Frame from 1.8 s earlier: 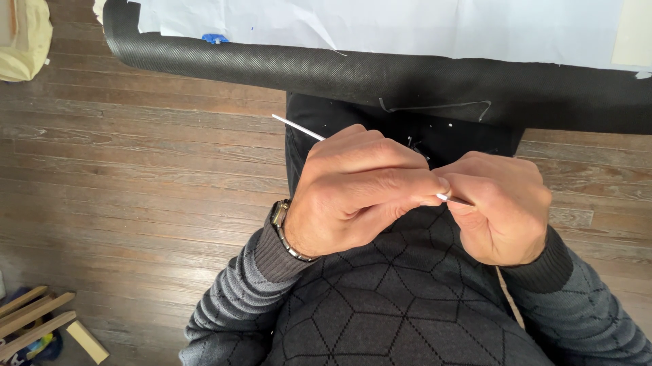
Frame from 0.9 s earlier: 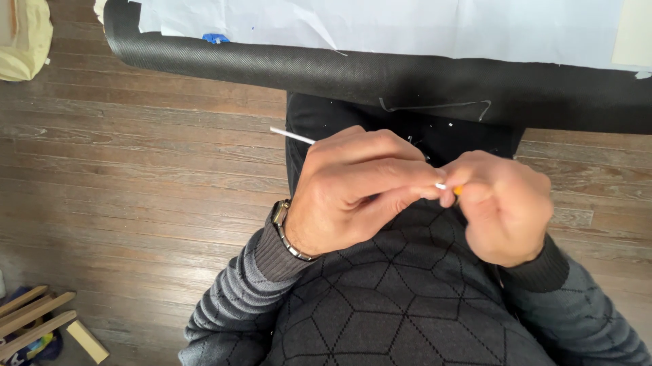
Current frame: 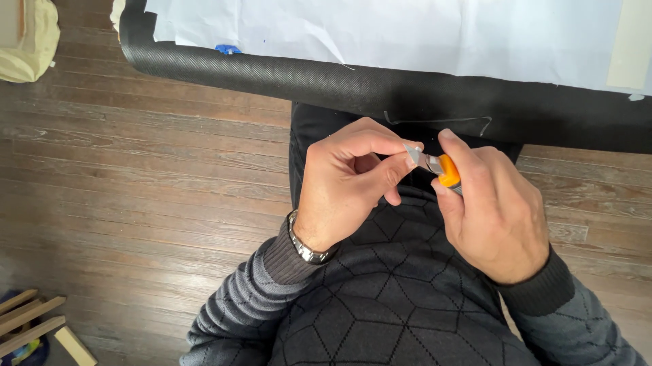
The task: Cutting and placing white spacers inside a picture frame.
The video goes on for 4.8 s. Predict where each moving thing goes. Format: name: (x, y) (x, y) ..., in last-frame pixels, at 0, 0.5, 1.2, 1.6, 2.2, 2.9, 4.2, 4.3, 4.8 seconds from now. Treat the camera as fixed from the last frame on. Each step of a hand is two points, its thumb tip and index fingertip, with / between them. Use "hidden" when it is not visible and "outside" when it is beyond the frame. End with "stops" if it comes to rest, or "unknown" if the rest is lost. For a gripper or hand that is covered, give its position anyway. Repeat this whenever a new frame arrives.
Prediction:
thin white spacer strip: (414, 159) (410, 157) (410, 156) (409, 157) (365, 178) (369, 180) (420, 149) (418, 150) (403, 109)
orange and black utility knife: (448, 171) (446, 170) (443, 170) (442, 172) (443, 176) (444, 181) (498, 162) (494, 165) (472, 157)
left hand: (410, 159)/(417, 149) (407, 154)/(412, 148) (405, 154)/(411, 148) (404, 156)/(410, 150) (404, 162)/(408, 159) (407, 168)/(413, 156) (412, 158)/(421, 141) (410, 159)/(417, 143) (369, 56)/(361, 48)
right hand: (439, 184)/(449, 133) (437, 185)/(446, 133) (435, 185)/(443, 136) (434, 185)/(441, 136) (432, 188)/(441, 140) (430, 187)/(442, 144) (471, 163)/(474, 144) (465, 165)/(469, 147) (434, 165)/(446, 154)

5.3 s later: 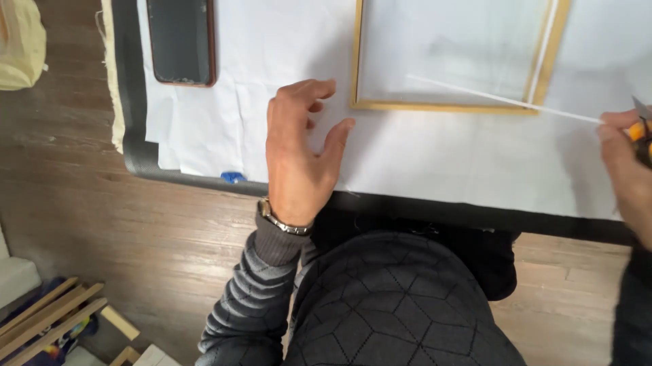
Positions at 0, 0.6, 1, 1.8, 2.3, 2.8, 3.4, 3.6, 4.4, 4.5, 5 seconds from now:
thin white spacer strip: (505, 100) (463, 156) (465, 159) (461, 153) (447, 144) (505, 122) (505, 115) (518, 122) stops
orange and black utility knife: (642, 137) (593, 166) (592, 167) (586, 160) (579, 153) (562, 146) (641, 175) (565, 204) (554, 189) (522, 195) (501, 191)
left hand: (350, 122)/(328, 87) (356, 125)/(337, 66) (356, 124)/(338, 71) (355, 120)/(343, 79) (362, 125)/(341, 75) (486, 134)/(498, 108) (489, 134)/(511, 112) (488, 134)/(510, 110) (498, 127)/(516, 107) (497, 129)/(514, 111) (513, 135)/(511, 111)
right hand: (607, 153)/(607, 150) (560, 157)/(556, 154) (569, 161)/(563, 162) (558, 155)/(552, 150) (542, 143)/(540, 138) (529, 142)/(533, 115) (615, 173)/(600, 162) (555, 198)/(540, 187) (535, 182)/(536, 166) (507, 193)/(518, 183) (484, 194)/(504, 183)

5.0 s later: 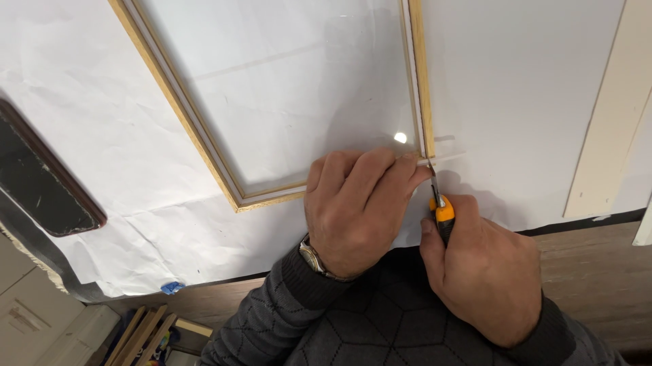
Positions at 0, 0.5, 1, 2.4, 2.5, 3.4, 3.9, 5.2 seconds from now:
thin white spacer strip: (424, 162) (422, 161) (422, 159) (553, 155) (554, 154) (443, 212) (443, 211) (444, 216)
orange and black utility knife: (443, 213) (440, 212) (439, 210) (534, 241) (529, 233) (535, 234) (546, 235) (529, 235)
left hand: (426, 173)/(409, 156) (424, 173)/(407, 155) (422, 170)/(409, 154) (529, 171)/(562, 154) (521, 167)/(554, 152) (520, 208)/(557, 176) stops
right hand: (425, 222)/(445, 203) (423, 222)/(442, 201) (423, 221)/(445, 205) (530, 242)/(522, 231) (527, 237)/(519, 230) (525, 239)/(535, 225) (536, 237)/(543, 227) (517, 242)/(531, 227)

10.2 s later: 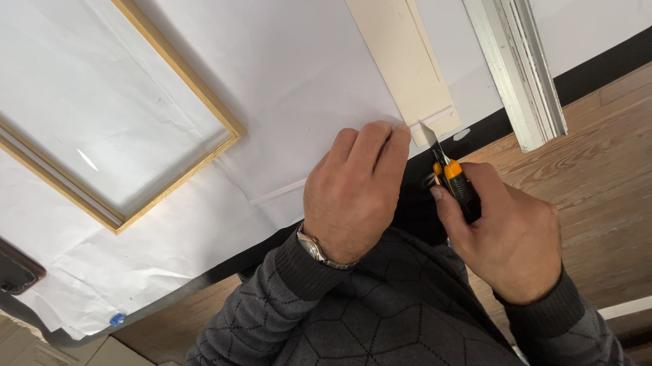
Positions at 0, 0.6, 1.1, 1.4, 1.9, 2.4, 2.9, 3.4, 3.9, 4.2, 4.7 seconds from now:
thin white spacer strip: (300, 184) (301, 186) (300, 187) (299, 188) (299, 188) (296, 188) (265, 218) (471, 35) (340, 99) (314, 125) (237, 160)
orange and black utility knife: (454, 182) (449, 175) (446, 176) (446, 175) (444, 175) (452, 178) (452, 38) hidden hidden hidden hidden
left hand: (391, 161)/(400, 123) (392, 161)/(401, 124) (393, 162)/(399, 123) (393, 163)/(400, 124) (391, 165)/(400, 125) (393, 168)/(399, 131) (370, 196)/(369, 163) (258, 192)/(243, 172) (122, 241)/(92, 244) (119, 234)/(88, 237) (219, 184)/(209, 165)
right hand: (438, 190)/(459, 173) (436, 190)/(463, 190) (433, 191)/(460, 193) (434, 192)/(462, 190) (432, 192)/(460, 191) (445, 191)/(476, 179) (461, 110)/(467, 65) (544, 19)/(523, 39) (404, 44)/(406, 47) (362, 78)/(359, 74) (267, 137)/(255, 133)

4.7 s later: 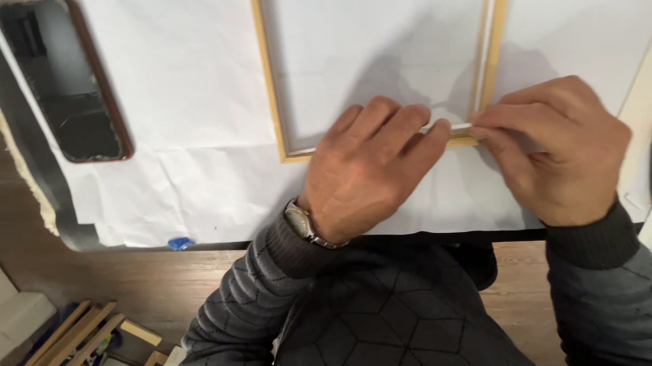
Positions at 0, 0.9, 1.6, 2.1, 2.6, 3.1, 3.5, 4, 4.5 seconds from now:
thin white spacer strip: (424, 130) (442, 136) (384, 137) (387, 143) (438, 144) (345, 150) (377, 151) (377, 151) (433, 179)
left hand: (425, 145)/(438, 124) (418, 150)/(437, 127) (330, 149)/(315, 131) (331, 157)/(312, 147) (428, 154)/(426, 146) (425, 154)/(426, 145) (320, 158)/(305, 142) unknown
right hand: (476, 125)/(486, 117) (499, 120)/(507, 108) (475, 144)/(490, 108) (470, 147)/(495, 107) (476, 160)/(487, 115) (479, 147)/(479, 111) (491, 143)/(504, 110) (398, 219)/(368, 186) (433, 246)/(420, 196)

